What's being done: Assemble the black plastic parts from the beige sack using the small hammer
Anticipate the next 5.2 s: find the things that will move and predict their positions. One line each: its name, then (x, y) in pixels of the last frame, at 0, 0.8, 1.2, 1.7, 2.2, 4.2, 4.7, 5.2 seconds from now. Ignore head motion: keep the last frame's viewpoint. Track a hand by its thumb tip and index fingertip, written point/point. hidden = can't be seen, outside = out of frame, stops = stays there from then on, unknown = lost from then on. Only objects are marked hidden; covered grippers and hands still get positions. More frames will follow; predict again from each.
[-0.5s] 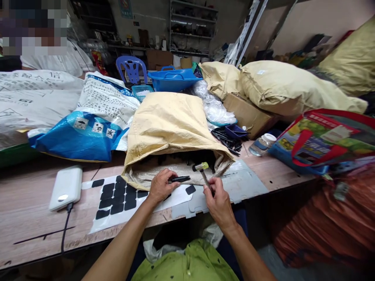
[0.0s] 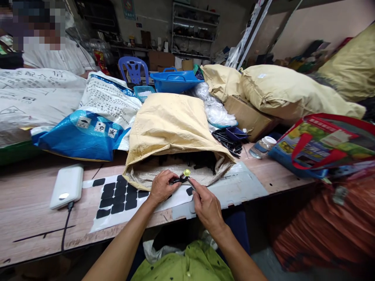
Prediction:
small hammer: (199, 195) (195, 197) (206, 185) (210, 192) (210, 192) (210, 192) (211, 194) (207, 189)
black plastic part: (178, 180) (179, 180) (172, 171) (171, 177) (176, 182) hidden hidden hidden
black plastic part: hidden hidden hidden hidden hidden hidden (172, 174) (182, 179)
left hand: (179, 182)/(178, 179) (179, 183)/(177, 181) (175, 176)/(173, 170) (176, 181)/(172, 176) (177, 184)/(172, 178) (163, 158)/(161, 159) (172, 177)/(171, 173) (183, 182)/(182, 178)
right hand: (197, 192)/(191, 178) (193, 193)/(185, 179) (208, 186)/(200, 174) (187, 186)/(183, 176) (178, 186)/(176, 182) (188, 182)/(185, 182) (202, 181)/(199, 176) (204, 187)/(203, 182)

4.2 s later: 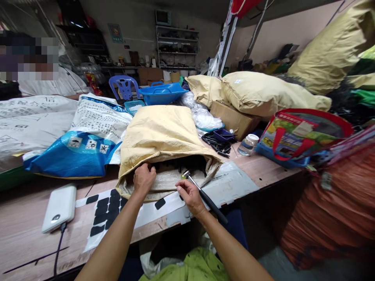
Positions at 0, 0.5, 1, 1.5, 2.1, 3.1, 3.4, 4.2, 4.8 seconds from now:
small hammer: (203, 194) (204, 196) (200, 192) (196, 195) (204, 190) (202, 193) stops
black plastic part: hidden (164, 181) (175, 185) (174, 185) (175, 182) (170, 180) (169, 202) hidden hidden
left hand: (154, 167)/(153, 168) (164, 184)/(163, 181) (176, 187)/(175, 184) (176, 188)/(176, 184) (173, 184)/(175, 183) (167, 176)/(170, 176) (167, 195)/(173, 196) (171, 198)/(171, 204) (167, 182)/(166, 179)
right hand: (178, 187)/(176, 187) (192, 183)/(189, 179) (195, 189)/(194, 185) (192, 192)/(184, 180) (198, 185)/(192, 177) (196, 188)/(190, 180) stops

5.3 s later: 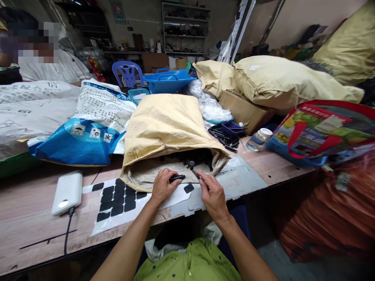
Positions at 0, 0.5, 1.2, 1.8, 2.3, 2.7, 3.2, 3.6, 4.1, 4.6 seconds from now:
small hammer: (206, 187) (200, 194) (209, 188) stops
black plastic part: (176, 178) (176, 179) (175, 180) (171, 174) (167, 174) (173, 177) (174, 181) (176, 182) (171, 180) hidden
left hand: (179, 180)/(178, 176) (179, 180)/(178, 176) (176, 182)/(177, 177) (169, 171)/(174, 179) (166, 170)/(171, 178) (173, 178)/(172, 181) (177, 183)/(177, 180) (175, 184)/(178, 185) (176, 183)/(176, 180) (182, 238)/(184, 229)
right hand: (202, 180)/(196, 172) (198, 188)/(189, 178) (202, 179)/(196, 174) (202, 181)/(198, 175) (202, 181)/(198, 175) (196, 180)/(192, 173) (181, 179)/(177, 178) (178, 179)/(179, 185) (190, 177)/(188, 181) (188, 179)/(188, 184)

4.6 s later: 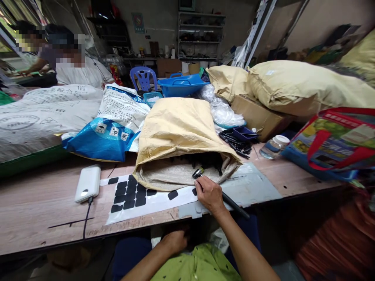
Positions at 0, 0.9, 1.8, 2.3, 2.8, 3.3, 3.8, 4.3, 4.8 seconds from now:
small hammer: (220, 194) (222, 194) (207, 190) (199, 191) (215, 187) (221, 195) stops
black plastic part: hidden hidden (183, 177) (184, 177) (179, 170) (180, 171) (192, 184) (187, 186) (188, 188)
left hand: (188, 240)/(190, 232) (174, 168)/(172, 169) (184, 179)/(184, 176) (184, 179)/(183, 177) (180, 172)/(181, 172) (182, 173)/(183, 173) (191, 182)/(191, 182) (189, 185)/(188, 183) (190, 188)/(189, 186)
right hand: (198, 181)/(197, 186) (199, 182)/(199, 187) (203, 182)/(198, 180) (194, 183)/(190, 180) (209, 180)/(207, 178) (209, 184)/(208, 181) (191, 190)/(191, 191) (186, 191)/(190, 194) (188, 193)/(187, 192)

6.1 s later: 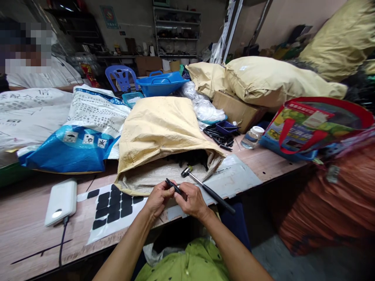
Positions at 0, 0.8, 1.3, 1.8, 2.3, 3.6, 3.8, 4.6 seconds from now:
small hammer: (207, 190) (207, 190) (207, 190) (207, 190) (206, 190) (188, 197) (186, 200) (202, 191)
black plastic part: (176, 189) (176, 187) (177, 234) hidden hidden hidden hidden hidden
black plastic part: hidden hidden hidden hidden hidden (172, 182) (172, 182) (161, 181)
left hand: (177, 188)/(176, 184) (177, 183)/(176, 182) (181, 244)/(183, 235) (182, 211)/(184, 210) (176, 160)/(173, 161) (172, 185)/(172, 182) (172, 185)/(170, 185) (163, 182)/(161, 179)
right hand: (177, 193)/(180, 197) (178, 196)/(182, 197) (190, 199)/(181, 184) (190, 191)/(185, 188) (198, 184)/(198, 183) (186, 192)/(178, 180) (183, 194)/(175, 185) (167, 189)/(167, 182)

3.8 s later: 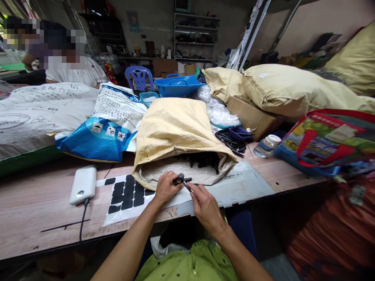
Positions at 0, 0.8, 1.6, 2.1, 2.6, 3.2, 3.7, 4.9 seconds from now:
small hammer: (197, 199) (213, 193) (213, 193) (213, 193) (213, 193) (213, 193) (213, 193) (211, 189)
black plastic part: (182, 180) (174, 177) (175, 180) (173, 179) (173, 177) (172, 178) (173, 179) (178, 184)
left hand: (182, 183)/(181, 183) (176, 179)/(173, 175) (175, 180)/(174, 177) (173, 179)/(175, 177) (174, 176)/(175, 177) (174, 177)/(175, 177) (173, 177)/(174, 176) (183, 186)/(183, 182)
right hand: (194, 192)/(187, 183) (179, 186)/(179, 179) (174, 185)/(176, 187) (173, 184)/(171, 180) (175, 181)/(176, 187) (174, 183)/(177, 190) (175, 184)/(177, 187) (209, 187)/(208, 187)

